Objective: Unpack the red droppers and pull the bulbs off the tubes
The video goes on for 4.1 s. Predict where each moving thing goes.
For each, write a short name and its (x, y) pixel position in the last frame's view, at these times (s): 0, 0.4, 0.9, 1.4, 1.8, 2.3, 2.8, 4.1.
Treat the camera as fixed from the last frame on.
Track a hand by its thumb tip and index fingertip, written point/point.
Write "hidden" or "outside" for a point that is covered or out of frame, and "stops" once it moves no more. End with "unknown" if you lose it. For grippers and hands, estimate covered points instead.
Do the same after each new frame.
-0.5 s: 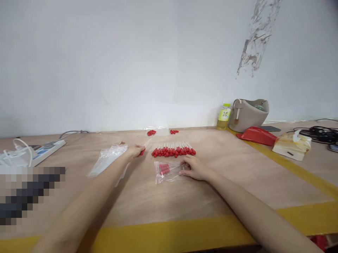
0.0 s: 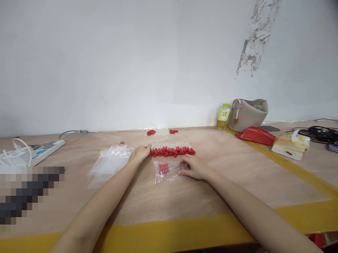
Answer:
dropper with red bulb: hidden hidden hidden (166, 170) (162, 170) (130, 148) (147, 149) (148, 152)
left hand: (152, 146)/(150, 153) (150, 148)/(150, 153) (152, 165)/(152, 167) (162, 175)/(165, 173) (156, 170)/(159, 172) (126, 151)/(123, 150) (147, 154)/(143, 150) (163, 174)/(160, 172)

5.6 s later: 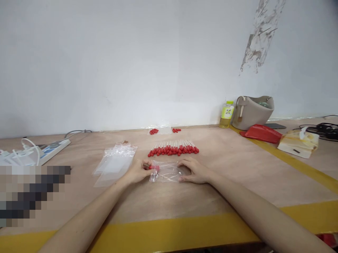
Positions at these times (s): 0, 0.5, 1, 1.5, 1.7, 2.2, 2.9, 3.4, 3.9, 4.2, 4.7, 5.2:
clear zip bag: (167, 172) (168, 172) (168, 172) (168, 172) (169, 173) (170, 174) (173, 176) (170, 171) (131, 164) (116, 161) stops
bunch of red-bulb droppers: (161, 168) (156, 169) (129, 161) (146, 146) (147, 149) (148, 151) (151, 151) stops
left hand: (158, 171)/(155, 171) (156, 171)/(153, 174) (127, 158)/(127, 157) (145, 148)/(145, 147) (149, 150)/(147, 150) (145, 148)/(147, 155) (164, 184)/(170, 168) (157, 173)/(151, 158) unknown
right hand: (181, 182)/(178, 168) (181, 181)/(179, 169) (181, 181)/(179, 169) (182, 181)/(180, 169) (182, 182)/(180, 169) (182, 182)/(179, 169) (179, 185)/(172, 168) (174, 183)/(172, 167) (175, 177)/(172, 169) (175, 178)/(172, 168) stops

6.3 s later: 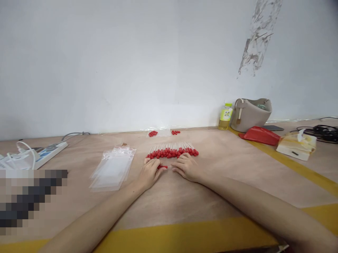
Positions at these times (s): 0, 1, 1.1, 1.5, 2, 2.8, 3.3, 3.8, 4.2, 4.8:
red dropper bulb: (163, 167) (166, 171) (166, 172) (157, 167) (151, 164) (154, 165) stops
clear dropper tube: (172, 167) (174, 171) (173, 172) (177, 164) (177, 161) (171, 166) (167, 170) stops
red dropper bulb: hidden hidden hidden hidden hidden (148, 157) (150, 154) (163, 164) (163, 168) (159, 170)
clear dropper tube: hidden hidden hidden hidden hidden hidden hidden (172, 162) (173, 168) (173, 170)
left hand: (165, 168)/(162, 168) (166, 171)/(164, 175) (166, 171)/(164, 175) (158, 167)/(158, 171) (154, 164)/(154, 163) (151, 159)/(149, 156) (154, 153)/(151, 154) (160, 166)/(161, 164) (166, 172)/(166, 166) (159, 169)/(158, 171)
right hand: (173, 169)/(172, 167) (175, 172)/(176, 174) (175, 172)/(176, 174) (179, 166)/(179, 169) (181, 162)/(180, 165) (173, 176)/(173, 166) (176, 177)/(173, 168) (176, 168)/(173, 158) (176, 168)/(174, 169) (178, 168)/(179, 172)

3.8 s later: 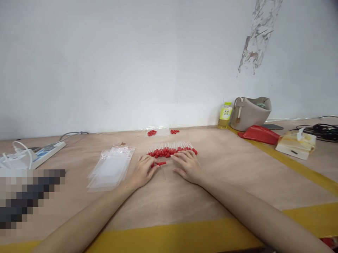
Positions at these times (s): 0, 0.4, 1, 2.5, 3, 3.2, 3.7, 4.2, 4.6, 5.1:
red dropper bulb: (162, 163) (162, 168) (157, 170) hidden hidden hidden hidden hidden hidden (147, 163)
clear dropper tube: (171, 162) (171, 168) stops
red dropper bulb: hidden hidden hidden (161, 151) (160, 160) (163, 163) (164, 169) (163, 172) (150, 161) (136, 157)
clear dropper tube: hidden hidden hidden hidden (169, 160) (172, 163) (171, 169) (171, 172) (176, 166) (179, 160)
left hand: (158, 165)/(159, 164) (164, 171)/(164, 166) (157, 169)/(156, 171) (167, 150)/(163, 150) (156, 160)/(157, 161) (157, 165)/(159, 164) (165, 171)/(166, 170) (162, 171)/(160, 176) (151, 162)/(152, 168) (137, 159)/(136, 159)
right hand: (174, 168)/(172, 157) (174, 168)/(173, 168) (177, 168)/(178, 172) (180, 158)/(178, 159) (175, 164)/(177, 148) (174, 167)/(171, 158) (172, 170)/(174, 171) (173, 171)/(175, 173) (179, 165)/(180, 169) (186, 163)/(183, 162)

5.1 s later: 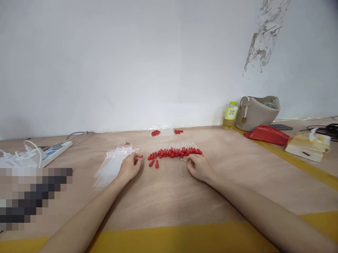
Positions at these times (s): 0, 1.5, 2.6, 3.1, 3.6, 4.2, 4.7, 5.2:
red dropper bulb: (140, 157) hidden hidden hidden (147, 163) stops
clear dropper tube: (183, 160) (169, 170) (169, 170) (169, 170) (169, 170) (169, 170) (168, 169) (165, 171)
red dropper bulb: hidden (167, 148) (166, 169) (166, 175) (139, 157) (147, 161) hidden hidden
clear dropper tube: hidden hidden (175, 170) (174, 175) (181, 159) (173, 168) (170, 169) (167, 171)
left hand: (141, 159)/(140, 158) (174, 148)/(169, 150) (167, 171)/(169, 167) (168, 176)/(164, 177) (146, 157)/(149, 157) (152, 161)/(148, 160) (165, 176)/(163, 171) (161, 167)/(160, 165)
right hand: (191, 164)/(187, 163) (182, 166)/(180, 163) (175, 172)/(173, 171) (176, 175)/(177, 177) (184, 161)/(181, 161) (178, 167)/(175, 167) (171, 182)/(170, 158) (173, 189)/(169, 160)

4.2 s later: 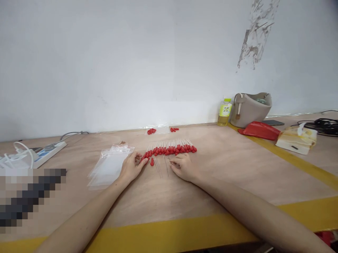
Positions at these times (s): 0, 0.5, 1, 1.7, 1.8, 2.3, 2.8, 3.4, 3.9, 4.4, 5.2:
clear dropper tube: (167, 166) (164, 167) (161, 169) stops
red dropper bulb: hidden hidden hidden (151, 149) (154, 151) (161, 165) (161, 169) (161, 172) (133, 155) (140, 161) (140, 162)
clear dropper tube: hidden hidden hidden hidden (162, 144) (170, 164) (168, 169) (167, 171) (169, 158) (165, 167) (165, 169)
left hand: (147, 160)/(143, 159) (160, 174)/(157, 169) (156, 165)/(155, 163) (156, 149)/(155, 149) (152, 153)/(153, 152) (155, 166)/(158, 167) (162, 170)/(162, 171) (159, 172)/(159, 175) (133, 156)/(136, 153) (140, 159)/(138, 158) (141, 157)/(140, 157)
right hand: (172, 165)/(170, 164) (165, 179)/(164, 156) (167, 186)/(163, 158) (175, 167)/(172, 160) (176, 165)/(173, 156) (172, 166)/(170, 161) (170, 169)/(168, 169) (171, 171)/(172, 173) (175, 160)/(170, 159) (166, 171)/(165, 167) (171, 168)/(169, 167)

